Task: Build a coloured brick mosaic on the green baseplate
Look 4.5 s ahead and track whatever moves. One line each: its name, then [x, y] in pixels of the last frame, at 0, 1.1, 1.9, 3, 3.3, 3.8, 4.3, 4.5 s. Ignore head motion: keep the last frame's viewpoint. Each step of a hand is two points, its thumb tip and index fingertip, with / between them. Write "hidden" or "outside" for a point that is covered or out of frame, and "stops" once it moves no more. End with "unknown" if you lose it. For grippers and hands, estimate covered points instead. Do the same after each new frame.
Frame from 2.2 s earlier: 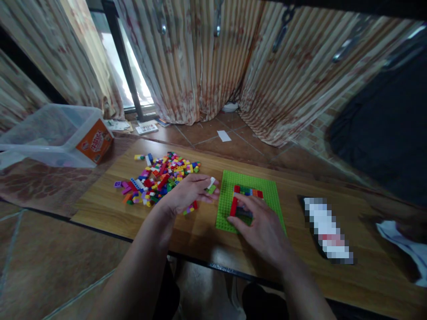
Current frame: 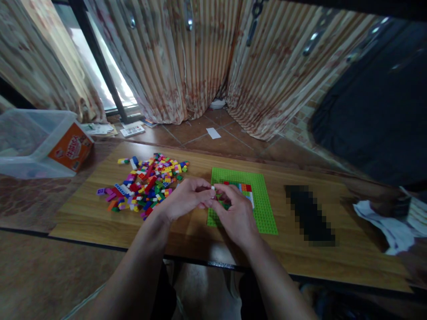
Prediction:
small white brick: [213, 188] [244, 201] [244, 202] [243, 201] [243, 202] [243, 202] hidden hidden
small purple brick: hidden hidden hidden [197, 184] [197, 184] [201, 181] [240, 198] [244, 198]
left hand: [219, 193]/[214, 198] [220, 191]/[217, 197] [216, 192]/[216, 198] [189, 180]/[190, 185] [190, 181]/[192, 183] [202, 183]/[204, 184] [240, 202]/[241, 201] [244, 203]/[243, 201]
right hand: [211, 199]/[211, 188] [245, 206]/[244, 199] [249, 201]/[249, 191] [241, 196]/[248, 184] [243, 194]/[250, 186] [252, 187]/[254, 184] stops

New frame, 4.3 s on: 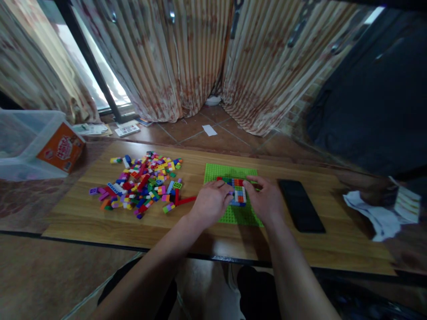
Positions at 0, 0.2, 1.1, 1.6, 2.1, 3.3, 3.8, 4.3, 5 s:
left hand: [232, 196]/[233, 196] [236, 197]/[235, 196] [236, 196]/[237, 195] [233, 200]/[235, 191] [230, 198]/[232, 189] [231, 199]/[233, 192] [215, 186]/[221, 183] [191, 174]/[199, 170] [164, 156]/[169, 155]
right hand: [246, 181]/[245, 178] [246, 182]/[245, 179] [246, 183]/[244, 181] [241, 189]/[241, 182] [237, 194]/[237, 181] [236, 192]/[237, 181] [235, 184]/[238, 180] [245, 180]/[246, 178] [205, 190]/[200, 187]

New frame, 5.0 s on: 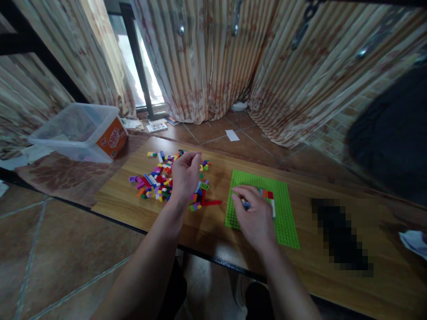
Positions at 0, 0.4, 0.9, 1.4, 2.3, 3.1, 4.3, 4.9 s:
wide lime green brick: [205, 187] [205, 187] [204, 190] [225, 184] [255, 194] [258, 210] stops
left hand: [200, 156]/[204, 155] [198, 157]/[200, 156] [188, 158]/[191, 155] [219, 181]/[225, 174] [248, 196]/[251, 195] [248, 207]/[255, 194] stops
right hand: [237, 195]/[231, 191] [213, 194]/[206, 187] [207, 194]/[199, 189] [227, 185]/[225, 179] [258, 197]/[256, 192] [261, 213]/[259, 209] stops

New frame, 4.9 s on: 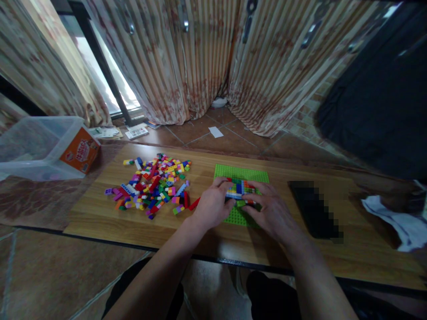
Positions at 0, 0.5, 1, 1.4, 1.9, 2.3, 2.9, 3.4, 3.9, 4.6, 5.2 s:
left hand: [233, 201]/[235, 188] [233, 200]/[235, 187] [232, 198]/[233, 187] [240, 205]/[234, 187] [240, 204]/[233, 186] [240, 205]/[233, 187] [240, 204]/[233, 186] [240, 202]/[233, 187] [240, 205]/[234, 187] [186, 163]/[187, 160] [145, 156]/[150, 155]
right hand: [245, 206]/[240, 200] [244, 204]/[242, 202] [250, 194]/[251, 192] [246, 197]/[249, 195] [248, 197]/[248, 195] [247, 197]/[248, 197] [246, 197]/[247, 198] [240, 195]/[246, 198] [245, 192]/[247, 198] [246, 192]/[250, 193] [189, 204]/[187, 201]

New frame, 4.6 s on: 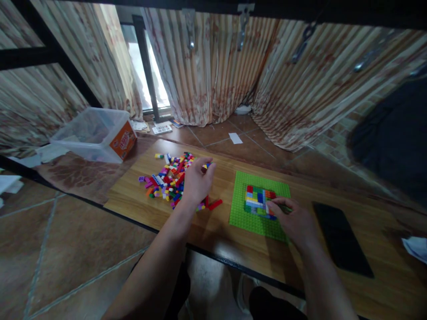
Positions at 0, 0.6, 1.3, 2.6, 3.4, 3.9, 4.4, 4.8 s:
small orange brick: hidden hidden hidden [181, 169] [193, 175] [201, 180] [201, 179] [206, 184]
small yellow brick: hidden hidden hidden hidden [216, 186] [219, 187] [205, 192] hidden
left hand: [215, 165]/[215, 162] [180, 152]/[183, 152] [144, 149]/[148, 152] [183, 173]/[185, 169] [217, 187]/[215, 191] [205, 178]/[206, 180] [205, 177]/[204, 177] [211, 182]/[209, 182]
right hand: [268, 202]/[271, 205] [212, 203]/[210, 200] [196, 196]/[193, 195] [208, 187]/[206, 186] [214, 190]/[212, 189] [218, 189]/[215, 188] [205, 196]/[202, 193] [211, 191]/[211, 181]

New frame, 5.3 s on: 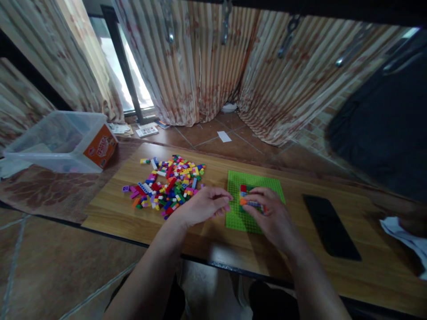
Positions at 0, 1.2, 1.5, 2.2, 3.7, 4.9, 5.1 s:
small orange brick: [243, 202] hidden hidden hidden [247, 209] [247, 209] hidden
dark blue brick: hidden hidden hidden hidden hidden [207, 171] [243, 194]
left hand: [232, 201]/[235, 204] [246, 217]/[253, 219] [247, 218]/[252, 219] [235, 202]/[240, 204] [134, 203]/[137, 190] [211, 182]/[207, 164] [248, 203]/[244, 188]
right hand: [244, 205]/[241, 202] [250, 205]/[259, 198] [250, 206]/[259, 200] [250, 208]/[260, 202] [258, 199]/[256, 197] [270, 195]/[263, 190] [251, 200]/[240, 190]

